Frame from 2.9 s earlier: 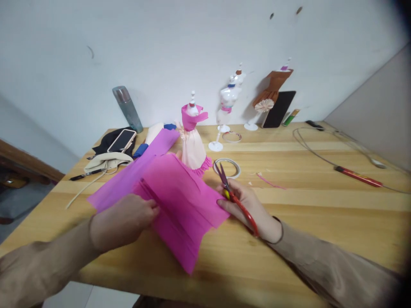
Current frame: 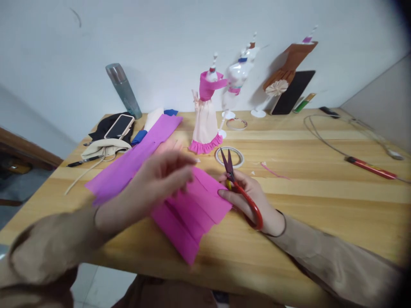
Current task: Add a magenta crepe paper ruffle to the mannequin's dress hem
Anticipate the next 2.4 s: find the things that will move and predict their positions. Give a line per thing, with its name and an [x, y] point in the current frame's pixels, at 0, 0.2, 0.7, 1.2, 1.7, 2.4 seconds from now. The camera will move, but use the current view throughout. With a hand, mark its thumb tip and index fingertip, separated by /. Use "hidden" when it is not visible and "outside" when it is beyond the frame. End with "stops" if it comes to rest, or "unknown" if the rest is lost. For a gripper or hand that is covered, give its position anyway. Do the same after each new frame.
magenta crepe paper sheet: [191, 210] [182, 200] [185, 205] [173, 188] [183, 175] [183, 174]
scissors with red and yellow handles: [236, 187] [236, 180] [232, 195] [239, 195] [233, 177] [230, 182]
left hand: [196, 167]/[197, 168] [157, 195]/[148, 201] [156, 187]/[146, 201] [135, 151]/[128, 156] [228, 222]/[229, 227] [214, 181]/[213, 182]
right hand: [217, 191]/[221, 184] [217, 189]/[221, 181] [213, 200]/[217, 191] [218, 196]/[220, 188] [214, 184]/[220, 175] [210, 190]/[217, 178]

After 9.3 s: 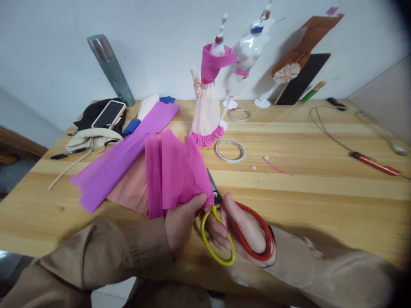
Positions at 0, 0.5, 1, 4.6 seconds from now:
magenta crepe paper sheet: hidden hidden [173, 173] [173, 165]
scissors with red and yellow handles: hidden hidden [219, 209] [207, 136]

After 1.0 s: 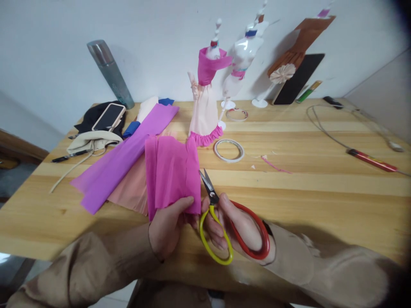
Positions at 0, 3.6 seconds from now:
scissors with red and yellow handles: [218, 208] [206, 136]
left hand: [196, 198]/[201, 210] [180, 191]/[180, 198]
right hand: [224, 193]/[209, 221] [192, 143]/[195, 135]

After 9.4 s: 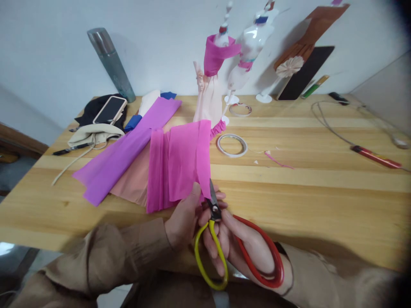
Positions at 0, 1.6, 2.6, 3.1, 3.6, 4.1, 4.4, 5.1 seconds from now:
magenta crepe paper sheet: [180, 163] [182, 166] [182, 166] [183, 168] [183, 169] [187, 169] [183, 173] [182, 179]
scissors with red and yellow handles: [219, 223] [223, 223] [226, 221] [228, 222] [228, 223] [227, 220] [226, 219] [225, 224]
left hand: [201, 177]/[219, 190] [212, 188]/[226, 194] unknown
right hand: [222, 206]/[202, 228] [229, 208]/[208, 225] [228, 208]/[211, 223] [230, 206]/[215, 222] [227, 205]/[220, 232] [227, 206]/[215, 223] [226, 206]/[214, 223] [224, 212]/[212, 231]

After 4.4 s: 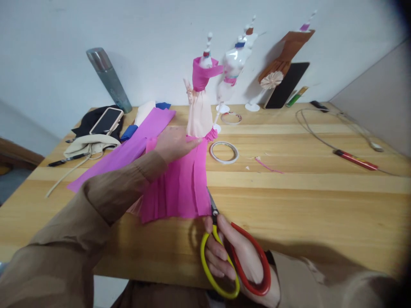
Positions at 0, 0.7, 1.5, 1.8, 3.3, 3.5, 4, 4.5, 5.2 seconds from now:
magenta crepe paper sheet: [178, 181] [176, 187] [172, 179] [173, 180] [179, 189] stops
scissors with red and yellow handles: [219, 226] [218, 231] [226, 216] [229, 204] hidden hidden [245, 193] [245, 194] [248, 169]
left hand: [202, 138]/[188, 141] [189, 147]/[178, 147] [172, 142]/[177, 131] [171, 142]/[168, 140] [195, 173]/[208, 161] [195, 172]/[208, 162] [197, 170]/[203, 172] [195, 173]/[196, 172] [186, 162]/[185, 157]
right hand: [218, 213]/[208, 230] [216, 219]/[206, 238] [214, 216]/[214, 228] [222, 203]/[221, 216] unknown

